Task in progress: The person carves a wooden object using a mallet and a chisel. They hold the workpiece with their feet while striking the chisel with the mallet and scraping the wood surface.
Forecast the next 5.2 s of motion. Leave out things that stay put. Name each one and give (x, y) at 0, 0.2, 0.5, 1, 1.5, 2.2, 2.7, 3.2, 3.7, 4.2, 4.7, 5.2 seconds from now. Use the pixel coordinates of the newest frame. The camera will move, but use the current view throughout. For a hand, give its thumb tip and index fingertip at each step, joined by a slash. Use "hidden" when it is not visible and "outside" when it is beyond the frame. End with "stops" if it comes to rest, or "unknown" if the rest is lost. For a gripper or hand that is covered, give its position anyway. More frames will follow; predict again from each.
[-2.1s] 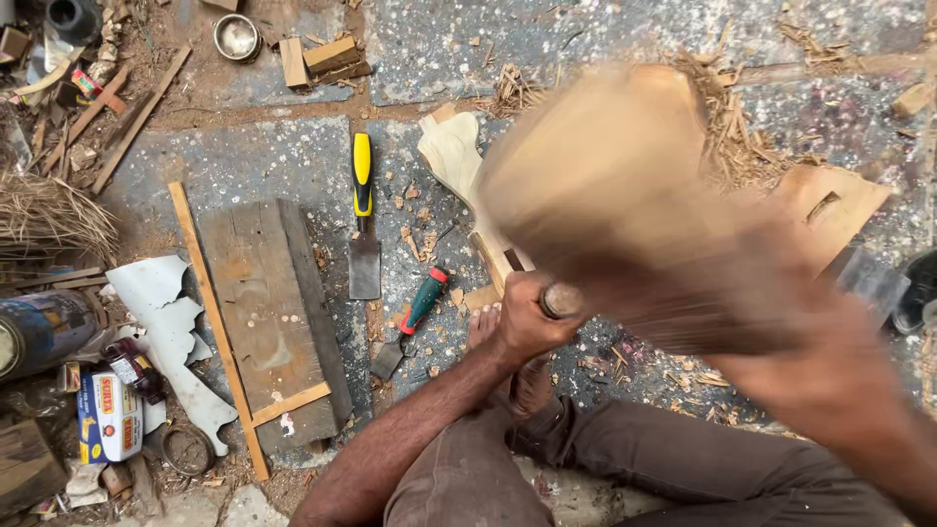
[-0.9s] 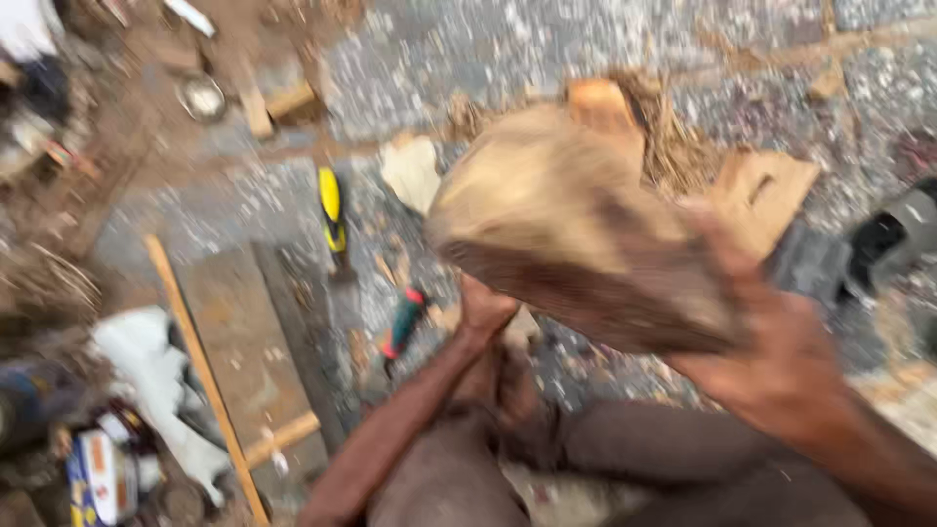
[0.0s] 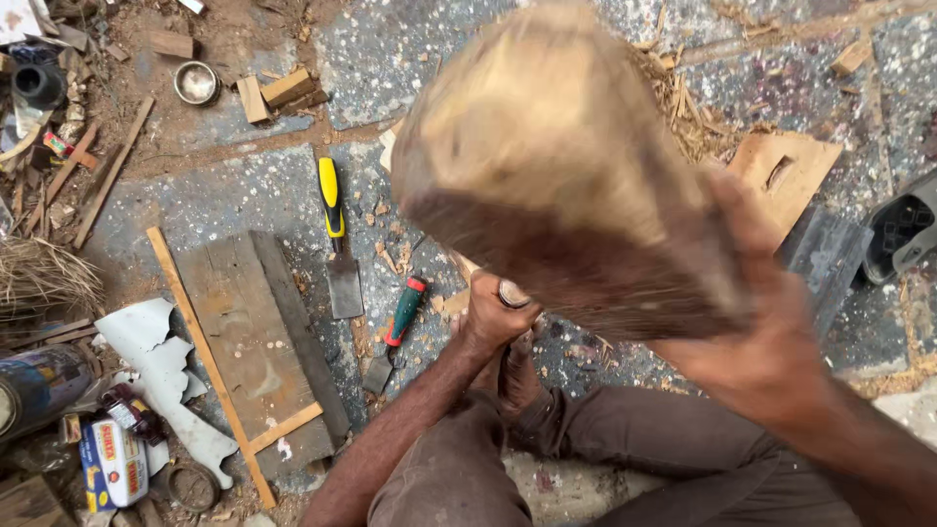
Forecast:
wooden mallet: (571, 183) (522, 291) (527, 285) (516, 318) (609, 313) (604, 344) (599, 336) (716, 205) (526, 290) (646, 308) (584, 158) (473, 156)
wooden-handled chisel: (509, 296) (510, 299) (512, 304) (514, 316) (518, 330) (470, 287) (507, 318) (516, 316) (487, 283) (457, 248) (471, 244) (469, 235)
left hand: (536, 299)/(530, 297) (537, 300)/(528, 294) (543, 290)/(533, 287) (543, 306)/(530, 303) (546, 309)/(526, 299) (515, 278)/(502, 278) (540, 305)/(524, 300) (547, 311)/(531, 310) (552, 309)/(539, 306) (492, 233)/(482, 242) (503, 234)/(496, 242) (497, 232)/(494, 233)
right hand: (626, 327)/(648, 201) (628, 341)/(585, 244) (613, 340)/(592, 239) (637, 356)/(578, 270) (611, 382)/(654, 311) (598, 406)/(624, 371) (597, 399)/(620, 360) (657, 347)/(686, 259) (608, 358)/(601, 267) (650, 390)/(698, 303) (598, 287)/(643, 153) (558, 229)/(525, 130)

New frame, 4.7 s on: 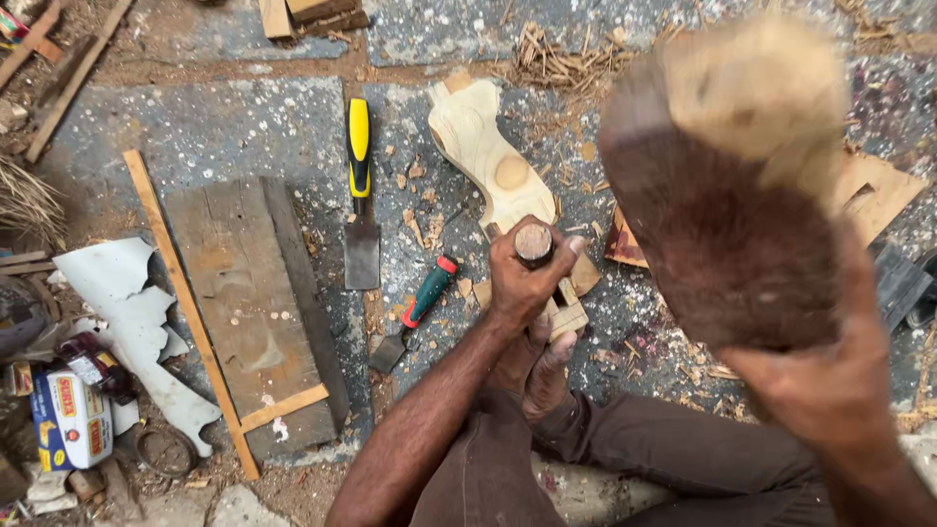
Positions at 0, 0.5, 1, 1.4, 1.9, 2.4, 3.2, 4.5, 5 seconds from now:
wooden mallet: (729, 190) (576, 153) (571, 207) (713, 273) (754, 257) (683, 301) (630, 340) (629, 344) (638, 334)
wooden-handled chisel: (533, 246) (522, 231) (523, 250) (525, 272) (582, 324) (583, 308) (576, 219) (515, 255) (451, 272)
left hand: (574, 242)/(562, 248) (556, 232)/(551, 230) (557, 245)/(559, 240) (572, 262)/(555, 267) (601, 317)/(589, 309) (604, 301)/(592, 293) (541, 214)/(512, 174) (479, 218)/(469, 221) (466, 252)/(450, 259)
right hand: (708, 342)/(823, 206) (665, 261)/(649, 136) (685, 278)/(659, 165) (726, 379)/(791, 271) (736, 413)/(898, 301) (689, 399)/(756, 322) (629, 410)/(654, 371) stops

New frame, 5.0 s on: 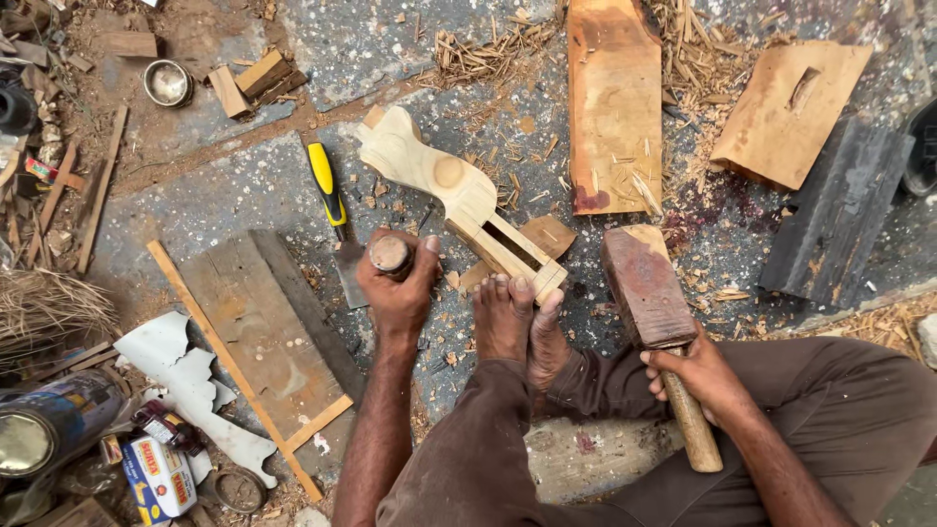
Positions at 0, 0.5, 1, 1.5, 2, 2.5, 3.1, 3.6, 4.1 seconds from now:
wooden mallet: (649, 293) (632, 302) (635, 320) (635, 320) (635, 320) (635, 320) (632, 288) (674, 203) (698, 206)
wooden-handled chisel: (398, 252) (368, 278) (356, 282) (356, 283) (345, 284) (366, 281) (394, 315) (411, 426) (411, 426)
curved carved wooden workpiece: (457, 193) (457, 193) (464, 204) (401, 105) (415, 133) (420, 145) (444, 175) stops
left hand: (431, 242)/(419, 252) (419, 266)/(401, 269) (419, 267)/(391, 274) (418, 271)/(390, 275) (412, 274)/(385, 275) (418, 269)/(388, 270) (413, 273)/(378, 270) (369, 406)/(354, 407) outside
right hand: (647, 356)/(670, 321) (582, 312)/(597, 267) (503, 237)/(520, 221) (471, 181)/(501, 119) (484, 190)/(506, 124) (545, 212)/(572, 149) (612, 339)/(670, 284) (632, 236)/(707, 211) (613, 201)/(663, 161)

